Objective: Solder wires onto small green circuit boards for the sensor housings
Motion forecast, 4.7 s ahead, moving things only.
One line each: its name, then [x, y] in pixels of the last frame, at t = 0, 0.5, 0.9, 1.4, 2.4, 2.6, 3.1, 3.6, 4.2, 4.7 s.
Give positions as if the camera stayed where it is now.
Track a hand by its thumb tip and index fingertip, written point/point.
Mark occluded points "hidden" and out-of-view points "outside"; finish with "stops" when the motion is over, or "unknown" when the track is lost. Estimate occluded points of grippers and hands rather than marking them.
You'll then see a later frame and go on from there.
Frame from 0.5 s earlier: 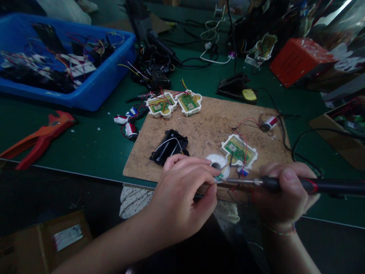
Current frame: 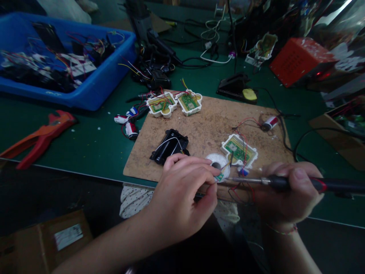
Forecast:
black and red soldering iron: [294, 184] [274, 181] [259, 179] [260, 180] [264, 185] [264, 185] [262, 184] [275, 185] [293, 185] [286, 184]
left hand: [212, 186]/[214, 190] [212, 185]/[215, 190] [212, 186]/[214, 191] [190, 198]/[200, 199] [207, 182]/[207, 187] [210, 181]/[209, 188] [214, 181]/[215, 188] [213, 182]/[213, 189] stops

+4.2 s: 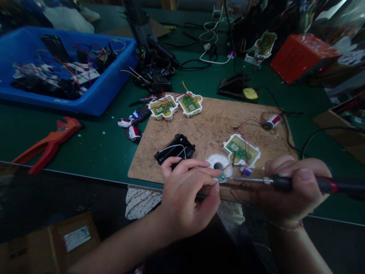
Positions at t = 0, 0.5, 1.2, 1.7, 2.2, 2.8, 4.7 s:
black and red soldering iron: [297, 184] [289, 183] [288, 182] [294, 182] [289, 173] [263, 176] [291, 174]
left hand: [214, 183]/[215, 190] [214, 183]/[214, 189] [214, 183]/[215, 190] [214, 182]/[215, 190] [214, 183]/[216, 191] [188, 187]/[195, 181] [215, 182]/[217, 187]
right hand: [297, 171]/[288, 183] [283, 170]/[278, 181] [283, 169]/[278, 181] [293, 170]/[284, 182] [268, 163]/[268, 148] [227, 171]/[238, 149] [281, 162]/[269, 139]

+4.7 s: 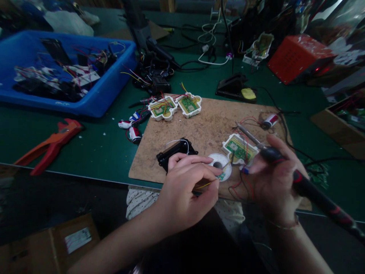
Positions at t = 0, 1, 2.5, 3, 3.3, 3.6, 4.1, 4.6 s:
black and red soldering iron: [288, 171] [284, 179] [294, 168] [262, 175] [263, 178] stops
left hand: [215, 181]/[216, 185] [212, 180]/[214, 185] [212, 180]/[214, 185] [206, 180]/[208, 176] [187, 154]/[185, 144] [207, 160]/[215, 154] [210, 175]/[211, 177] [209, 178]/[208, 182]
right hand: [278, 160]/[267, 138] [278, 166]/[274, 180] [297, 167]/[278, 151] [225, 170]/[235, 150] stops

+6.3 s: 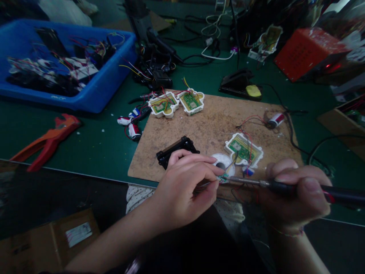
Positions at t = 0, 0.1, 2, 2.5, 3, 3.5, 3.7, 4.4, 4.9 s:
black and red soldering iron: hidden [294, 189] [362, 148] [302, 38] [289, 51] stops
black plastic housing with wires: [177, 151] [177, 151] [177, 151] [177, 151] [177, 151] [189, 150] [189, 152] [182, 153] [204, 135]
white sensor housing with circuit board: [244, 151] [244, 151] [244, 151] [244, 151] [244, 151] [244, 151] [244, 151] [250, 149] [244, 138]
small green circuit board: [224, 177] [224, 177] [224, 177] [224, 177] [224, 177] [222, 166] [240, 154] [247, 151] [240, 123]
left hand: [214, 182]/[217, 186] [214, 181]/[217, 185] [211, 179]/[219, 185] [208, 179]/[215, 184] [195, 194]/[196, 167] [191, 170]/[194, 175] [192, 154]/[188, 169] [191, 149]/[188, 158] [219, 108]/[209, 125]

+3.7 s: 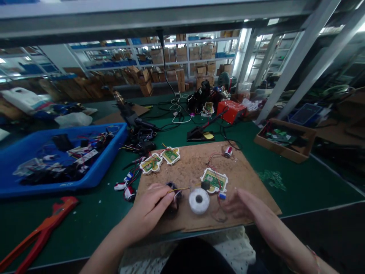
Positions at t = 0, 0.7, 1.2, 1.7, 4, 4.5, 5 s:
black plastic housing with wires: [172, 195] [168, 197] [178, 180] [192, 164] hidden hidden hidden
white sensor housing with circuit board: [214, 181] [217, 178] [212, 170] [208, 151] hidden hidden hidden
white sensor housing with circuit board: [151, 164] [151, 164] [151, 164] [151, 164] [131, 207] hidden hidden
small green circuit board: [205, 185] [209, 182] [197, 166] hidden hidden hidden hidden
white and red wired battery: [228, 152] [228, 152] [225, 154] [221, 156] hidden hidden hidden
left hand: [174, 196]/[176, 209] [174, 192]/[174, 200] [183, 162]/[181, 172] [187, 124]/[200, 132] [124, 237]/[127, 230] unknown
right hand: [238, 195]/[227, 205] [229, 178]/[227, 179] [215, 161]/[223, 156] [192, 130]/[205, 134] [242, 192]/[242, 190] [283, 189]/[288, 186] [283, 194]/[284, 195]

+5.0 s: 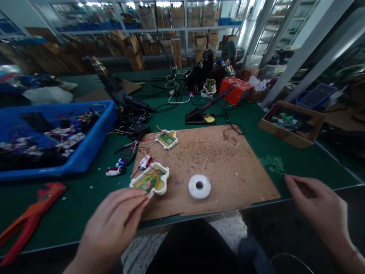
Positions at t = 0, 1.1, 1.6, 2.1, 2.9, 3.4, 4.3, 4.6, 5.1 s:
white sensor housing with circuit board: hidden [170, 191] [171, 191] [177, 198] stops
white and red wired battery: [114, 172] [114, 172] [114, 172] [114, 172] hidden hidden [127, 189] [126, 188] [117, 191]
right hand: [285, 179]/[284, 180] [198, 190]/[202, 196] [198, 195]/[192, 187] [197, 196]/[194, 185] [219, 176]/[223, 169] [218, 175]/[224, 170] [216, 177]/[224, 172] stops

